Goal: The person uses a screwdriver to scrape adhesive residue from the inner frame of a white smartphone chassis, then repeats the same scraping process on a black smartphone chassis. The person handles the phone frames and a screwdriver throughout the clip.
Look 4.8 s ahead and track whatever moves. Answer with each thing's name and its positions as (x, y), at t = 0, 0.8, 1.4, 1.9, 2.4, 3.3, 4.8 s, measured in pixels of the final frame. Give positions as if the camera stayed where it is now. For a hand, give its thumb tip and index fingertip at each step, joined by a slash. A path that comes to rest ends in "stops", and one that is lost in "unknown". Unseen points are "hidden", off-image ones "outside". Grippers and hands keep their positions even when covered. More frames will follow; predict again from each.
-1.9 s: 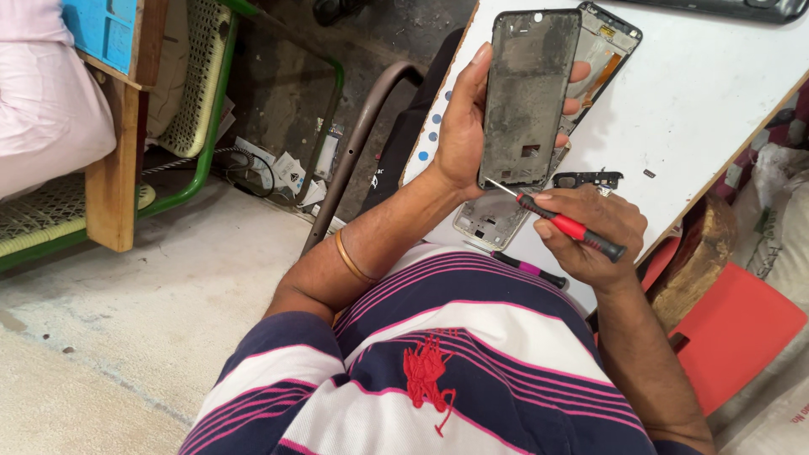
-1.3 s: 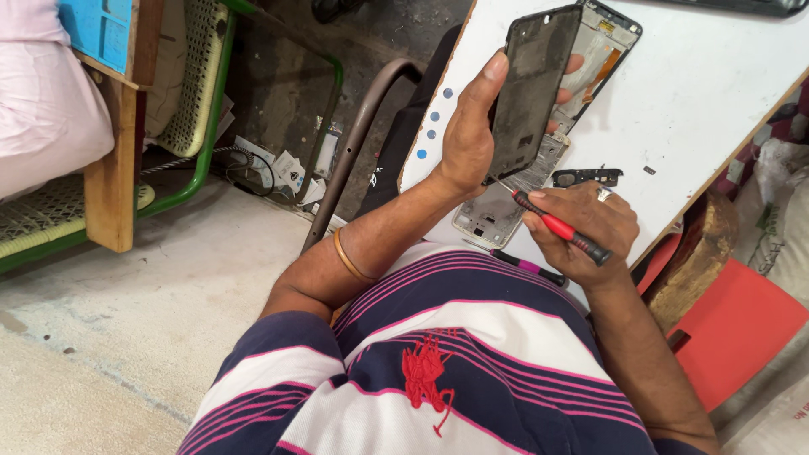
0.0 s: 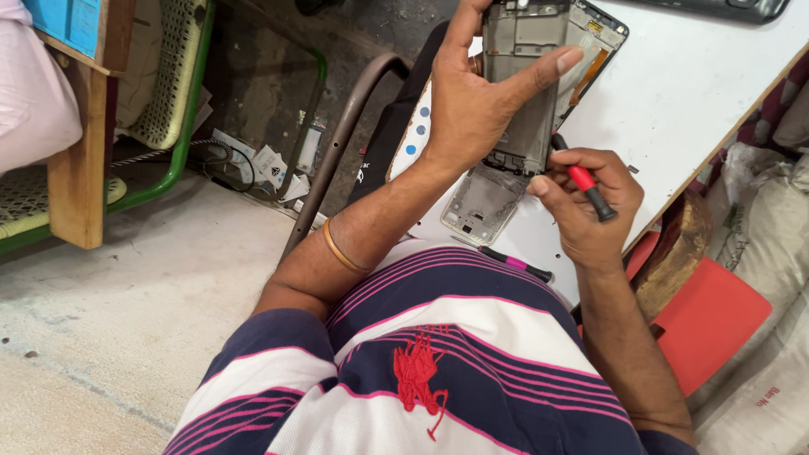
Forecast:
black and gray phone chassis: (523, 78) (525, 92) (532, 92) (514, 101) (503, 71) (515, 71) (509, 77)
red and black screwdriver: (580, 176) (602, 169) (618, 167) (565, 224) (621, 204) (544, 226) (544, 228)
left hand: (562, 64)/(534, 9) (507, 55)/outside (513, 53)/outside (491, 52)/(554, 45) (429, 12)/(547, 2) (449, 23)/(554, 19) (448, 34)/(545, 27)
right hand: (541, 179)/(560, 159) (563, 178)/(585, 150) (583, 175)/(606, 148) (526, 206)/(550, 200) (602, 198)/(616, 167) (517, 213)/(522, 194) (516, 208)/(522, 193)

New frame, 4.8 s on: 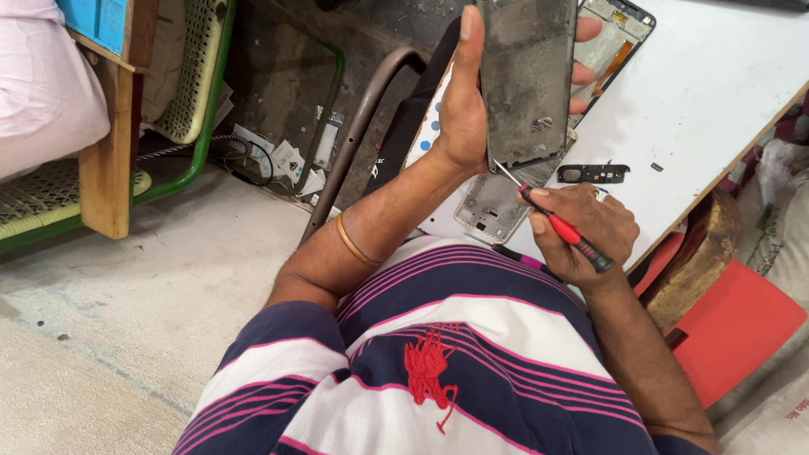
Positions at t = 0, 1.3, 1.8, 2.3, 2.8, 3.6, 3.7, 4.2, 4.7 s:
black and gray phone chassis: (527, 71) (501, 77) (511, 83) (510, 84) (512, 71) (484, 67) stops
red and black screwdriver: (560, 226) (590, 212) (582, 211) (574, 216) (583, 228) (595, 216) (595, 217) (568, 216) (574, 229)
left hand: (465, 27)/(566, 19) (445, 41)/(536, 30) (462, 54)/(544, 36) (462, 61)/(540, 37) (462, 44)/(540, 30) (415, 22)/(523, 13) (416, 25)/(524, 14) (433, 28)/(530, 20) (427, 27)/(524, 22)
right hand: (531, 206)/(538, 190) (561, 194)/(572, 181) (553, 196)/(564, 184) (541, 199)/(557, 185) (555, 197)/(567, 189) (572, 193)/(579, 183) (572, 193)/(580, 183) (552, 186)/(558, 181) (559, 202)/(564, 199)

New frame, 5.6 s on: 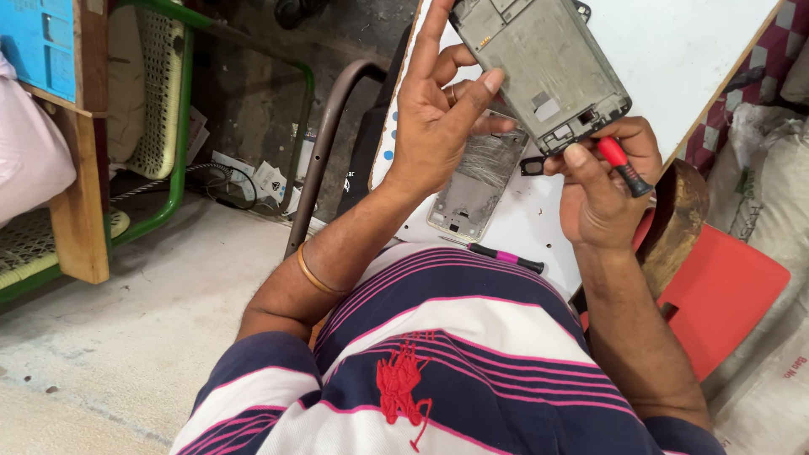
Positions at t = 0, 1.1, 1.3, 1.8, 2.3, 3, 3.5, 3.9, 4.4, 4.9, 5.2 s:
black and gray phone chassis: (533, 57) (506, 90) (499, 79) (479, 70) (476, 70) (478, 74) (482, 74) (479, 72) (499, 74) (537, 89) (531, 90)
red and black screwdriver: (611, 150) (546, 187) (571, 179) (635, 183) (613, 183) (613, 199) (560, 215) (571, 201) (564, 216) (574, 237) (582, 233)
left hand: (494, 78)/outside (497, 79)/(476, 29) (465, 59)/(526, 33) (417, 47)/(508, 27) (413, 44)/(499, 24) (418, 44)/(506, 30) (422, 58)/(506, 42) (430, 59)/(507, 48) (448, 50)/(526, 49) (498, 47)/(570, 48) (484, 51)/(568, 53)
right hand: (576, 149)/(598, 132) (518, 174)/(533, 166) (537, 170)/(547, 156) (624, 188)/(605, 162) (601, 179)/(586, 161) (593, 191)/(582, 173) (537, 189)/(539, 180) (535, 181)/(539, 168) (523, 197)/(545, 190) (537, 228)/(558, 211) (551, 229)/(561, 205)

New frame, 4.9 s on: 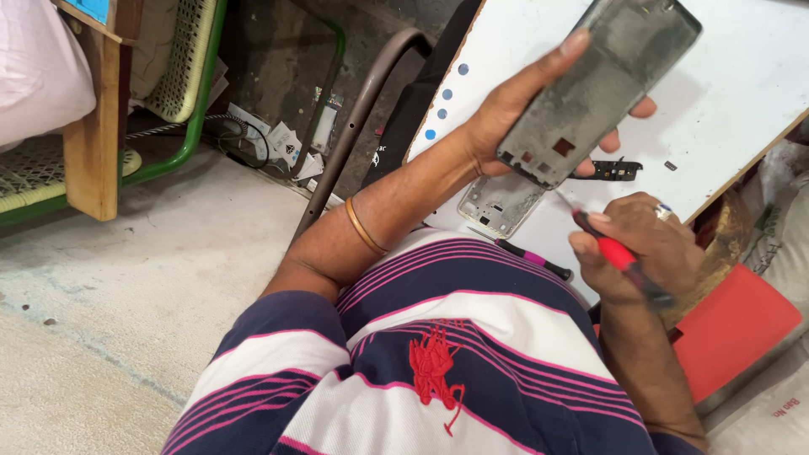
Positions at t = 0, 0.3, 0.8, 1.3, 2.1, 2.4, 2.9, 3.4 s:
black and gray phone chassis: (599, 88) (594, 88) (605, 98) (603, 99) (582, 92) (613, 67) (619, 74) (602, 68)
red and black screwdriver: (612, 249) (626, 246) (589, 235) (599, 234) (615, 217) (688, 168) (690, 133) (689, 142)
left hand: (571, 36)/(642, 50) (555, 38)/(641, 54) (574, 56)/(647, 68) (584, 64)/(639, 69) (587, 91)/(600, 24) (589, 87)/(590, 19) (600, 122)/(583, 33) (596, 105)/(572, 31)
right hand: (574, 234)/(598, 220) (594, 237)/(606, 214) (555, 222)/(572, 202) (561, 213)/(575, 201) (585, 205)/(590, 193) (710, 167)/(677, 174) (710, 143)/(674, 114) (717, 142)/(680, 149)

